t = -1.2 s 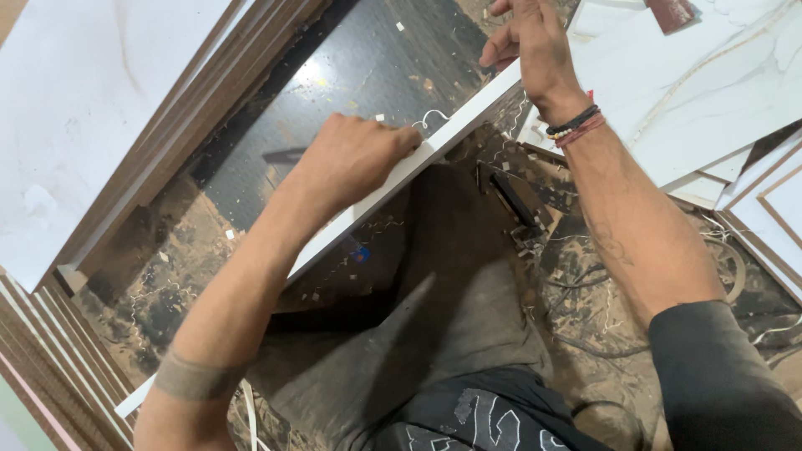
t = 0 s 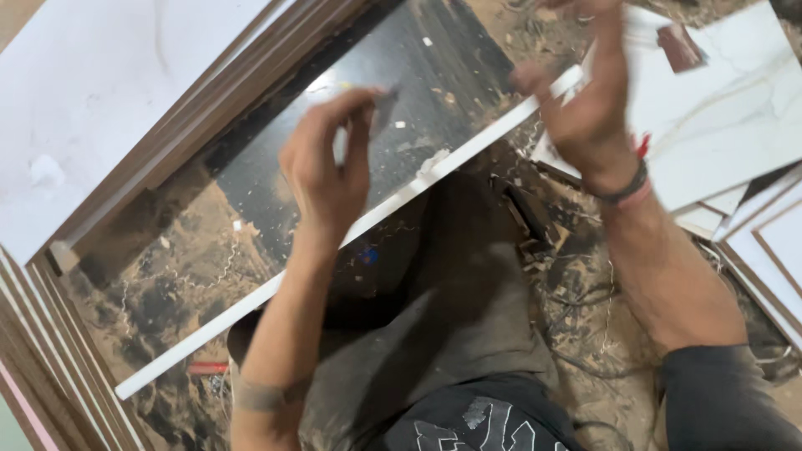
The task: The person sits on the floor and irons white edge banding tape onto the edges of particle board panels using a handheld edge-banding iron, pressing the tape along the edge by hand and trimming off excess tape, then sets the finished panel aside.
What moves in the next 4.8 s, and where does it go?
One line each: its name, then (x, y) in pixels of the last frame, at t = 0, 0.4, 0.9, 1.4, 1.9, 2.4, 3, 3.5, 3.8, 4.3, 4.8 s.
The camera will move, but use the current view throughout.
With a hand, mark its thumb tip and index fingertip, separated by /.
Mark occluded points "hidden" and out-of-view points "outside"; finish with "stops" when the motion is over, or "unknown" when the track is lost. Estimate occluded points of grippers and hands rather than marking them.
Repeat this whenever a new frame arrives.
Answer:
white laminated particle board panel: (357, 229) (357, 229) (380, 218) (363, 229) (350, 229) (370, 216) (380, 250) (363, 241) (369, 244) (354, 233) (343, 222)
flat slotted metal trimming blade: (383, 110) (318, 186) (296, 249) (180, 327) (69, 383) (399, 377) (419, 356) stops
left hand: (371, 100)/(372, 85) (214, 285)/(170, 276) (155, 370)/(137, 361) (146, 376)/(135, 363) (120, 399)/(90, 377) (226, 332)/(207, 319) (298, 413)/(301, 396) (317, 402)/(305, 396) (241, 388)/(229, 378) (249, 374)/(258, 369) (258, 374)/(256, 370)
right hand: (524, 72)/(566, 2) (366, 164)/(342, 154) (340, 236)/(320, 237) (234, 303)/(228, 305) (106, 358)/(109, 360) (420, 358)/(417, 346) (449, 264)/(440, 254) (401, 300)/(405, 281) (402, 298)/(407, 280) (370, 300)/(373, 286) (371, 286)/(376, 281)

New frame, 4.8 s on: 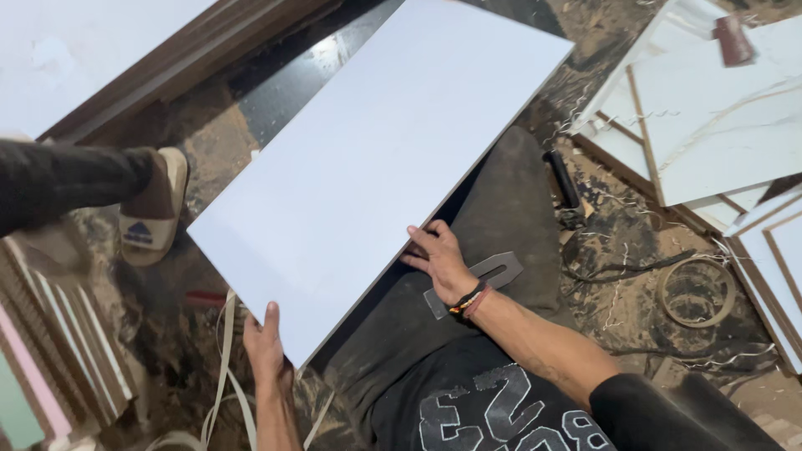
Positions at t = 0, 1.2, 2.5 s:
white laminated particle board panel: (373, 169) (618, 161) outside
left hand: (274, 304)/(269, 302) (464, 218)/(461, 173) (585, 311)/(591, 312)
right hand: (410, 227)/(412, 226) (653, 285)/(625, 262) outside/(800, 372)

